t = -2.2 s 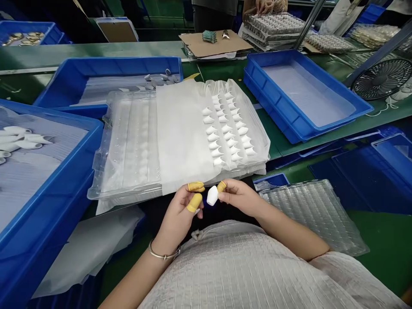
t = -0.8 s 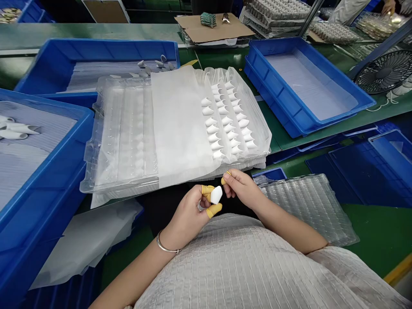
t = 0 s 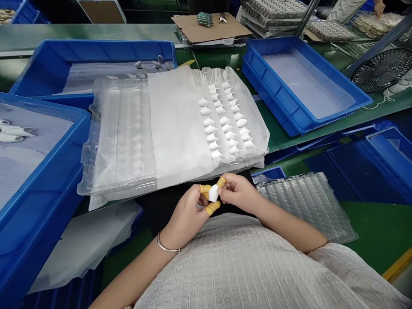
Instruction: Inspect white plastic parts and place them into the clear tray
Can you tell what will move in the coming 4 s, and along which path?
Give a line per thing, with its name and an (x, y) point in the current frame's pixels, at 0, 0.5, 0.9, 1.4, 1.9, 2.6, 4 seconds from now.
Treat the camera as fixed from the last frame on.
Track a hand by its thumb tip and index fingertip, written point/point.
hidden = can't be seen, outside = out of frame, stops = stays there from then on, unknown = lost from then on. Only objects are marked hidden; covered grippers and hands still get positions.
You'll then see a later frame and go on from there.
left hand: (216, 202)/(210, 198) (217, 202)/(212, 198) (219, 203)/(213, 194) (221, 204)/(214, 194) (217, 202)/(215, 191) (214, 197)/(210, 195) (220, 204)/(214, 196)
right hand: (216, 193)/(220, 192) (213, 186)/(222, 194) (222, 188)/(222, 190) (216, 193)/(222, 196) (218, 191)/(219, 191) (217, 202)/(212, 186) (221, 178)/(225, 190)

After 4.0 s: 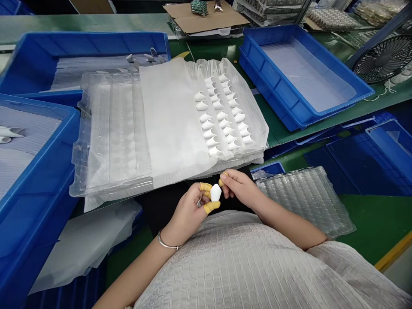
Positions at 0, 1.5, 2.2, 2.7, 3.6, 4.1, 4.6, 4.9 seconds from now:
right hand: (219, 175)/(224, 188) (216, 198)/(218, 193) (218, 197)/(219, 194) (213, 194)/(220, 195) (217, 198)/(218, 193) (215, 199)/(218, 193) (219, 196)/(218, 191) (215, 199)/(216, 191)

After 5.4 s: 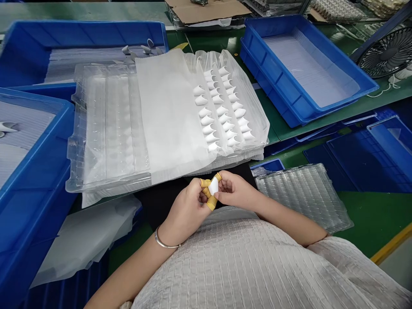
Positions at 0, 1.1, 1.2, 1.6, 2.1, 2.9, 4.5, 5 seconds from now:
white tapered plastic part: (214, 185) (218, 190) (217, 190) (217, 189) (216, 192) (216, 194) hidden hidden
left hand: (214, 195)/(208, 192) (218, 199)/(215, 191) (218, 199)/(215, 191) (216, 198)/(216, 189) (213, 199)/(213, 195) (215, 200)/(213, 198) unknown
right hand: (215, 197)/(217, 189) (225, 171)/(220, 179) (225, 172)/(218, 181) (215, 189)/(216, 183) (218, 187)/(223, 188) (218, 188)/(224, 190) (220, 188)/(225, 188) (222, 195)/(229, 191)

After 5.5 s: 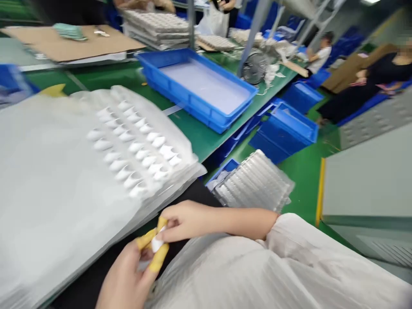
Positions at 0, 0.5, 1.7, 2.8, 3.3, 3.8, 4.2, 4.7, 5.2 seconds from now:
right hand: (159, 242)/(166, 235) (161, 241)/(165, 239) (161, 241)/(162, 241) (148, 230)/(163, 236) (157, 252)/(163, 238) (157, 252)/(163, 236) (153, 236)/(169, 240) (148, 246)/(163, 234) (151, 240)/(159, 239)

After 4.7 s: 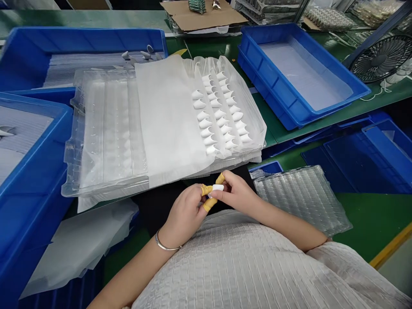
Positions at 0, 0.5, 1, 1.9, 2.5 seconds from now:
right hand: (211, 192)/(220, 190) (217, 189)/(217, 191) (216, 198)/(214, 183) (217, 193)/(215, 191) (218, 190)/(222, 194)

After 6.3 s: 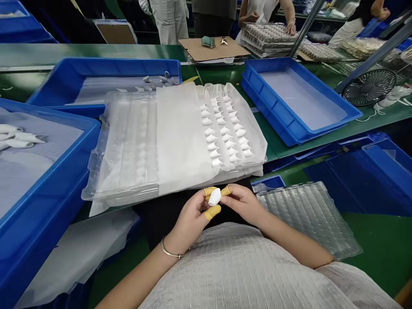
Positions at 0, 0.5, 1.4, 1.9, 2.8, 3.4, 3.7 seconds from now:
left hand: (220, 206)/(218, 192) (219, 210)/(215, 209) (218, 208)/(215, 202) (218, 207)/(213, 211) (216, 205)/(214, 203) stops
right hand: (220, 198)/(219, 202) (212, 203)/(226, 206) (222, 205)/(218, 195) (218, 193)/(218, 203) (223, 198)/(221, 195) (221, 203)/(219, 197) (221, 203)/(221, 200)

